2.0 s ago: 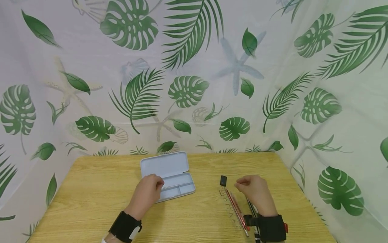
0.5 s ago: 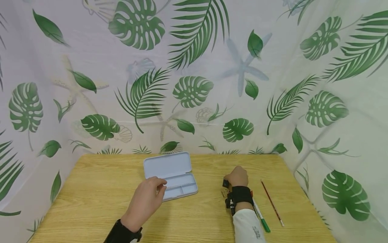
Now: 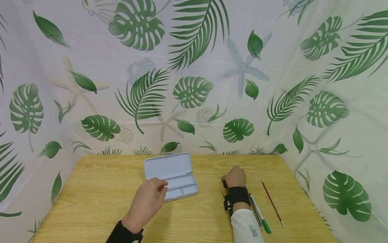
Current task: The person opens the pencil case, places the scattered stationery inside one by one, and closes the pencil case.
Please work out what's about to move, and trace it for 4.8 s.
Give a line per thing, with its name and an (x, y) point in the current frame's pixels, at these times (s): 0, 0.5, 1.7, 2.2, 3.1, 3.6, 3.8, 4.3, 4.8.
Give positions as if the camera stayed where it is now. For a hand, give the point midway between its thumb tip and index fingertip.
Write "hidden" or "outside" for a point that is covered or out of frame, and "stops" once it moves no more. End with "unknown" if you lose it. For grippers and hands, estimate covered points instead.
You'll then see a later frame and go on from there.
black eraser: (225, 184) (224, 184) (226, 177) (218, 175) (201, 187) (194, 191) (192, 191) (190, 191) (173, 180)
left hand: (176, 183) (176, 183) (175, 183) (179, 184) (191, 185) (196, 190) (197, 188) (196, 188) (181, 177)
right hand: (229, 173) (227, 174) (228, 170) (222, 166) (208, 178) (202, 182) (200, 184) (199, 183) (226, 175)

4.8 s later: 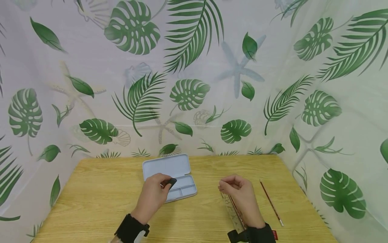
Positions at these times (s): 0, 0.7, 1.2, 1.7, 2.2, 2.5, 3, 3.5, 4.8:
black eraser: (172, 182) (169, 191) (171, 195) (171, 196) (170, 195) (170, 195) (172, 197) (172, 197) hidden
left hand: (180, 179) (177, 185) (178, 187) (178, 189) (178, 188) (177, 188) (179, 189) (181, 191) (183, 193)
right hand: (224, 176) (238, 176) (239, 176) (239, 176) (240, 175) (239, 176) (243, 177) (248, 183) (236, 201)

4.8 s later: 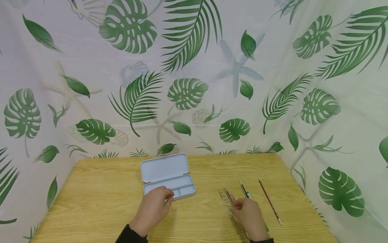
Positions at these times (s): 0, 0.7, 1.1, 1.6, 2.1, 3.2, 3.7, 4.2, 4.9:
clear plastic ruler: (228, 204) (226, 200) (225, 200) (223, 200) (223, 200) (223, 199) (223, 198) (217, 192) (203, 196)
left hand: (181, 192) (183, 193) (184, 194) (184, 194) (184, 193) (183, 194) (184, 195) (186, 195) (197, 198)
right hand: (234, 200) (233, 201) (232, 201) (230, 201) (231, 202) (230, 196) (227, 192) (220, 183) (208, 185)

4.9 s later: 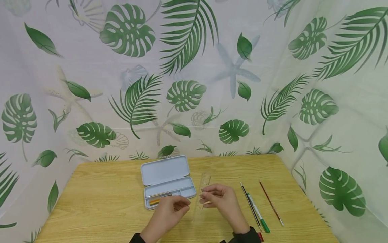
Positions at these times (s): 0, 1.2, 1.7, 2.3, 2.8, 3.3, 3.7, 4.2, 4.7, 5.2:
clear plastic ruler: (202, 196) (195, 198) (185, 189) (167, 177) (172, 184) (173, 185) stops
left hand: (197, 199) (198, 201) (188, 194) (168, 179) (173, 180) (173, 180) (173, 180) (172, 181) (171, 182) (175, 178)
right hand: (208, 186) (202, 188) (214, 185) (234, 196) (235, 200) (236, 200) (235, 200) (234, 199) (235, 199) (241, 193)

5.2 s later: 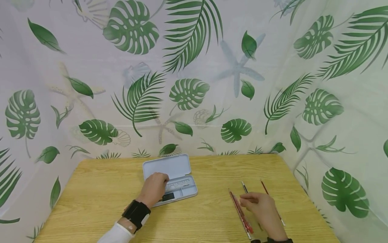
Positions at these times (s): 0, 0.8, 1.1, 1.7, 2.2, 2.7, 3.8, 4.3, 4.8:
red pencil: (240, 213) (240, 213) (240, 213) (236, 209) (233, 205) (230, 206) (227, 204) (221, 193) (212, 193)
left hand: (176, 176) (180, 177) (181, 178) (181, 179) (183, 179) (183, 179) (182, 179) (187, 180) (194, 189)
right hand: (242, 192) (241, 193) (238, 195) (237, 197) (235, 199) (234, 193) (228, 189) (221, 173) (217, 172)

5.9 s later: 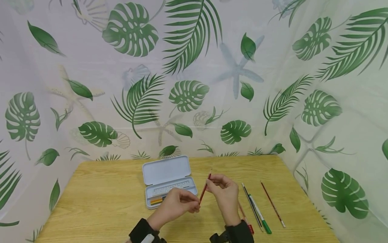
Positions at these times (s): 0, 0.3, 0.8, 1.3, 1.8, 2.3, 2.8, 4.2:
red pencil: (204, 191) (203, 191) (202, 193) (200, 193) (193, 190) (174, 180) (170, 185) (172, 191)
left hand: (205, 196) (206, 196) (203, 189) (204, 192) (197, 188) (180, 178) (175, 182) (175, 185)
right hand: (213, 174) (212, 174) (212, 175) (212, 174) (215, 175) (230, 179) (239, 183) (238, 183)

